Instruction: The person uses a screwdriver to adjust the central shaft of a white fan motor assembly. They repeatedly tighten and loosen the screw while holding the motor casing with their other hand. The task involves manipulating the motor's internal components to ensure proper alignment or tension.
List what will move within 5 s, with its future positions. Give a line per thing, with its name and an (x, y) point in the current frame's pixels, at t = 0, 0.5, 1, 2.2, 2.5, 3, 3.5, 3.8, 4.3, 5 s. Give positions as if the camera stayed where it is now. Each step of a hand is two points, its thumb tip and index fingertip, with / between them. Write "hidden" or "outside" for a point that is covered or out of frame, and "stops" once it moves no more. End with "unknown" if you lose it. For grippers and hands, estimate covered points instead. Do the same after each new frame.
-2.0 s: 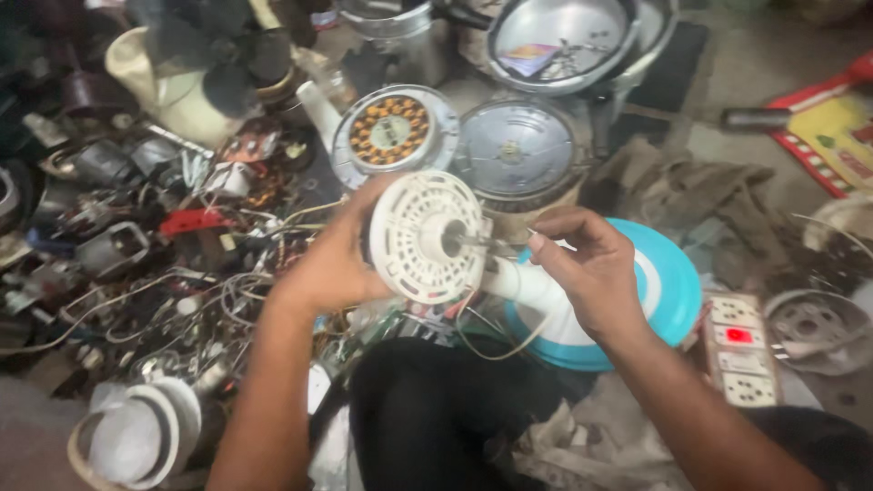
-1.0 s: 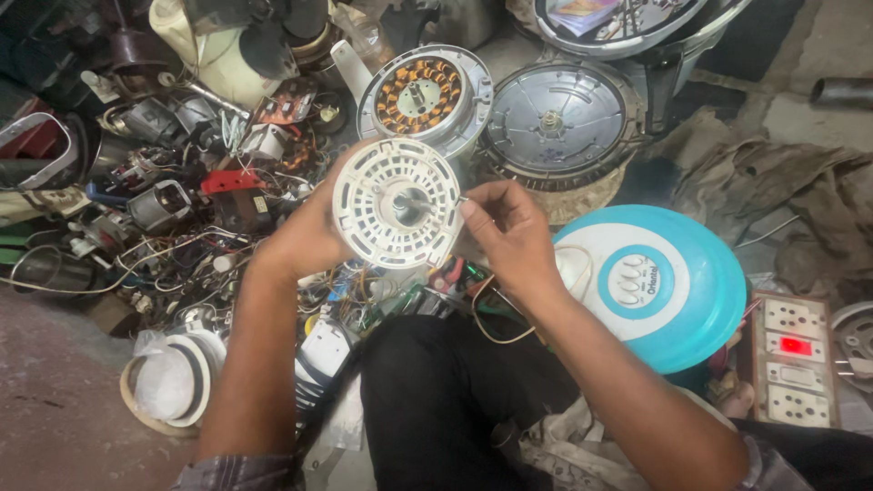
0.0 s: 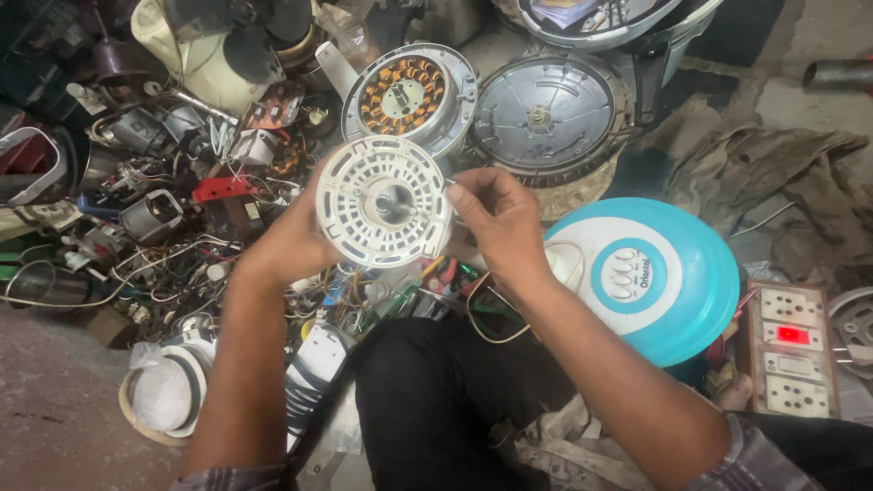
white table fan with turquoise base: (385, 202) (387, 204) (390, 206) (392, 208) (396, 205) (407, 203) (421, 196) (421, 196) (427, 193) (404, 181)
left hand: (387, 257)/(373, 144) (382, 255)/(365, 145) (388, 263)/(372, 147) (396, 265)/(373, 141) (398, 262)/(377, 141) (403, 255)/(379, 133) (417, 251)/(395, 131) (421, 256)/(404, 136) (412, 245)/(385, 128) (400, 236)/(368, 129)
right hand: (451, 190)/(456, 186) (460, 196)/(465, 182) (432, 234)/(436, 217) (430, 230)/(431, 205) (432, 227)/(439, 213) (442, 227)/(449, 212) (462, 226)/(469, 213) (469, 224)/(469, 212) (557, 379)/(546, 358) (562, 380)/(575, 354)

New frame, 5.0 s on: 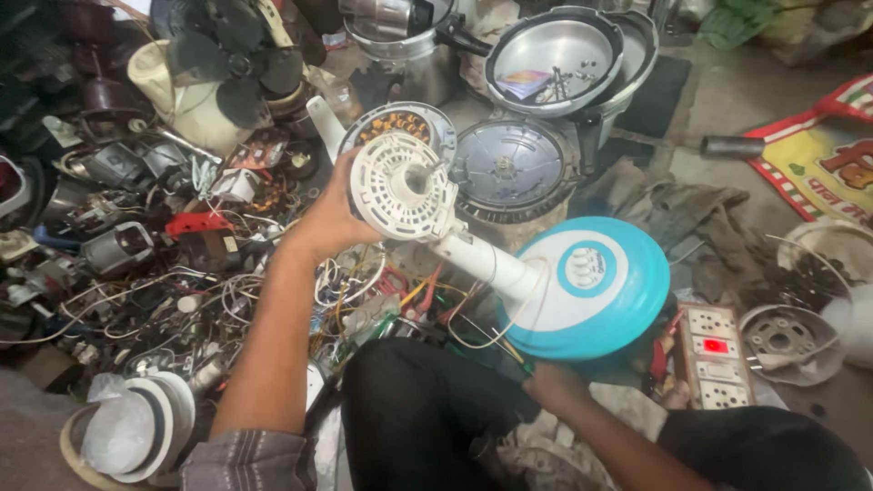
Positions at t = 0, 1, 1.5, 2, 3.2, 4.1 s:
white table fan with turquoise base: (402, 188) (394, 185) (399, 187) (401, 189) (407, 189) (434, 188)
green-handled screwdriver with yellow shaft: (516, 355) (519, 215) (518, 209) (514, 209) (501, 204) (510, 222)
left hand: (397, 233)/(373, 146) (302, 148)/(374, 140) (314, 149)/(378, 141) (323, 149)/(382, 142) (333, 147)/(388, 141) (369, 134)/(417, 127)
right hand: (527, 386)/(537, 363) (546, 239)/(564, 215) (544, 234)/(562, 208) (538, 230)/(554, 210) (520, 215)/(531, 183) (545, 250)/(541, 216)

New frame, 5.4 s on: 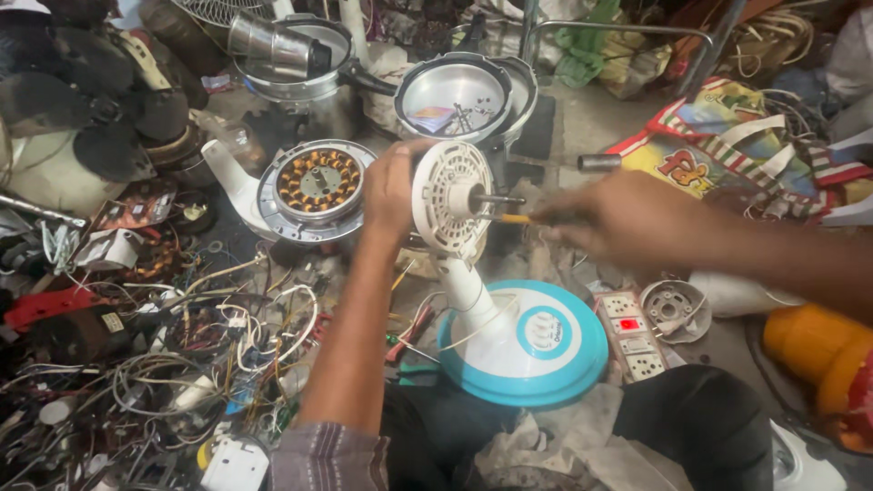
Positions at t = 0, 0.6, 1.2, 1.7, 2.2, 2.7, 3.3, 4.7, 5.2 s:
white table fan with turquoise base: (452, 200) (456, 200) (455, 193) (462, 197) (439, 185) (444, 189) (453, 186) (459, 195) (448, 196)
green-handled screwdriver with yellow shaft: (532, 220) (547, 218) (544, 209) (550, 218) (515, 205) (495, 186) (507, 186) (570, 191) (604, 167)
left hand: (398, 150)/(429, 146) (407, 150)/(436, 147) (408, 147)/(434, 142) (418, 148)/(445, 146) (409, 133)/(431, 133) (418, 139)/(440, 139) (442, 168)/(437, 143) (438, 176)/(427, 159) (428, 178)/(419, 165)
right hand: (563, 240)/(541, 215) (562, 226)/(555, 220) (594, 237)/(539, 206) (606, 247)/(552, 216) (484, 236)/(502, 202) (478, 213)/(477, 191) (469, 214)/(483, 197) (591, 221)/(597, 170) (637, 185)/(683, 141)

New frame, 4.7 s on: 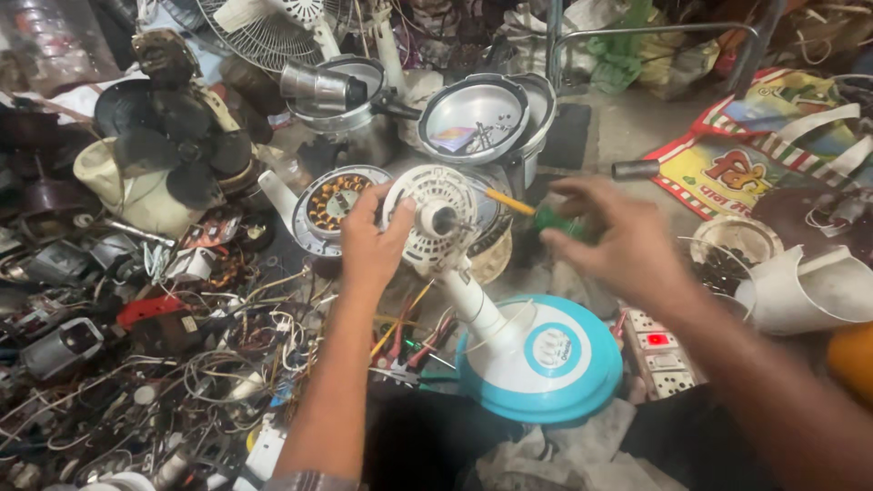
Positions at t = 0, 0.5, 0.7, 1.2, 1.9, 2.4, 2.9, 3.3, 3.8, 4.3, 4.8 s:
green-handled screwdriver with yellow shaft: (535, 213) (514, 196) (482, 208) (459, 213) (459, 200) (443, 206) (447, 206) (442, 208) (441, 211) (446, 209) (441, 215)
left hand: (407, 202)/(399, 185) (400, 204)/(394, 191) (397, 205)/(393, 192) (399, 206)/(395, 193) (402, 206)/(395, 191) (395, 206)/(390, 192) (395, 206)/(389, 193) (396, 206)/(391, 195) (394, 207)/(389, 197) (393, 207)/(386, 194) (383, 203)/(385, 200)
right hand: (557, 244)/(563, 191) (551, 214)/(588, 169) (505, 227)/(520, 195) (480, 226)/(487, 197) (466, 201)/(488, 175) (458, 224)/(459, 200) (464, 236)/(463, 181) (460, 228)/(460, 194) (462, 241)/(455, 188) (467, 232)/(469, 185) (464, 230)/(458, 181)

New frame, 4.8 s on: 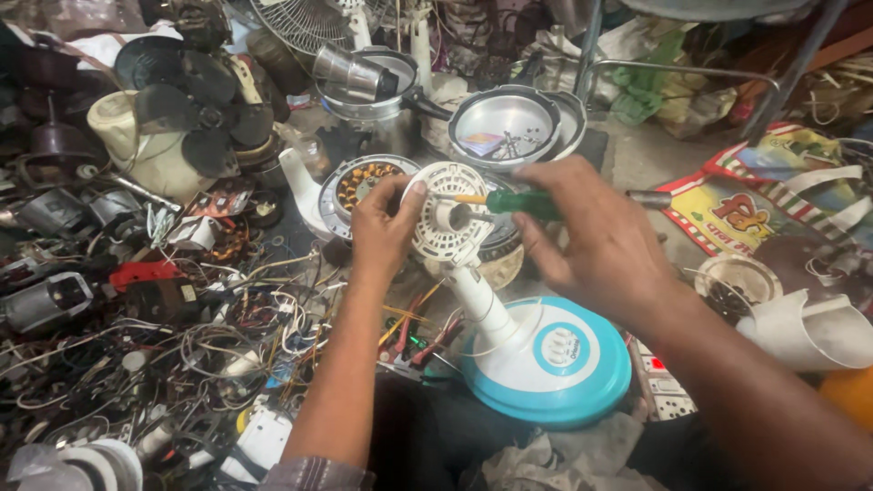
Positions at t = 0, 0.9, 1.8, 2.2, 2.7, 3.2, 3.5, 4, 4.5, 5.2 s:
green-handled screwdriver with yellow shaft: (498, 202) (501, 211) (499, 209) (501, 208) (506, 204) (502, 210) (513, 214) (513, 207) (520, 213) (521, 213)
left hand: (418, 189)/(418, 186) (428, 180)/(421, 187) (427, 181)/(421, 185) (430, 182)/(424, 186) (434, 180)/(425, 184) (435, 178)/(426, 180) (442, 173)/(433, 175) (450, 177)/(441, 179) stops
right hand: (518, 220)/(521, 171) (518, 241)/(530, 193) (511, 229)/(519, 199) (509, 225)/(516, 191) (521, 230)/(535, 174) (529, 249)/(520, 203) (511, 238)/(530, 203) (538, 242)/(527, 209) (517, 215)/(526, 226) (530, 217)/(541, 216)

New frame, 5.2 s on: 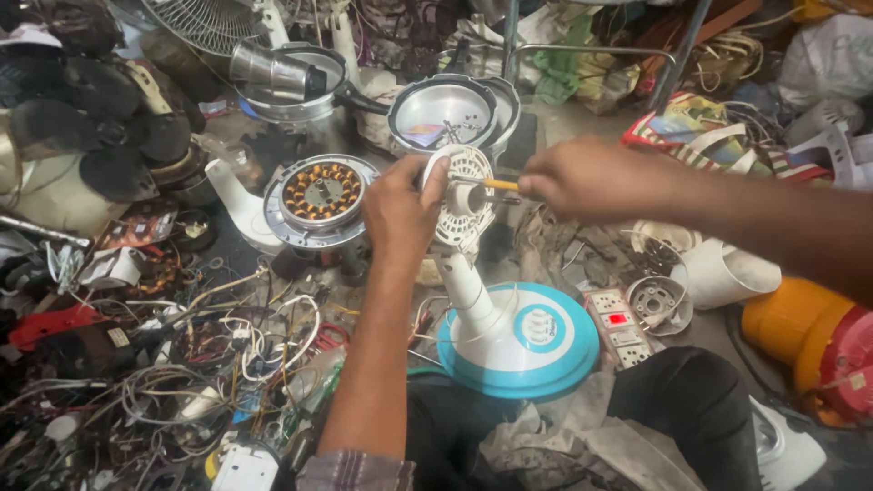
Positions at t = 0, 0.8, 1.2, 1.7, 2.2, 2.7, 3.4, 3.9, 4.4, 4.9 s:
green-handled screwdriver with yellow shaft: (516, 187) (526, 188) (517, 177) (517, 187) (509, 174) (524, 187) (498, 170) (479, 167) (525, 181) (544, 175)
left hand: (443, 162)/(432, 166) (445, 163)/(432, 167) (445, 164)/(432, 165) (443, 163)/(430, 164) (444, 161)/(430, 163) (449, 168)/(437, 168) (427, 170)/(425, 156) (417, 168)/(417, 157) (446, 172)/(440, 156) (443, 171)/(435, 157)
right hand: (528, 188)/(532, 188) (527, 207)/(538, 189) (541, 200)/(540, 178) (521, 181)/(532, 199) (556, 191)/(545, 179) (526, 180)/(530, 194) (529, 178)/(517, 147) (524, 184)/(522, 171) (571, 212)/(522, 185) (566, 199)/(561, 169)

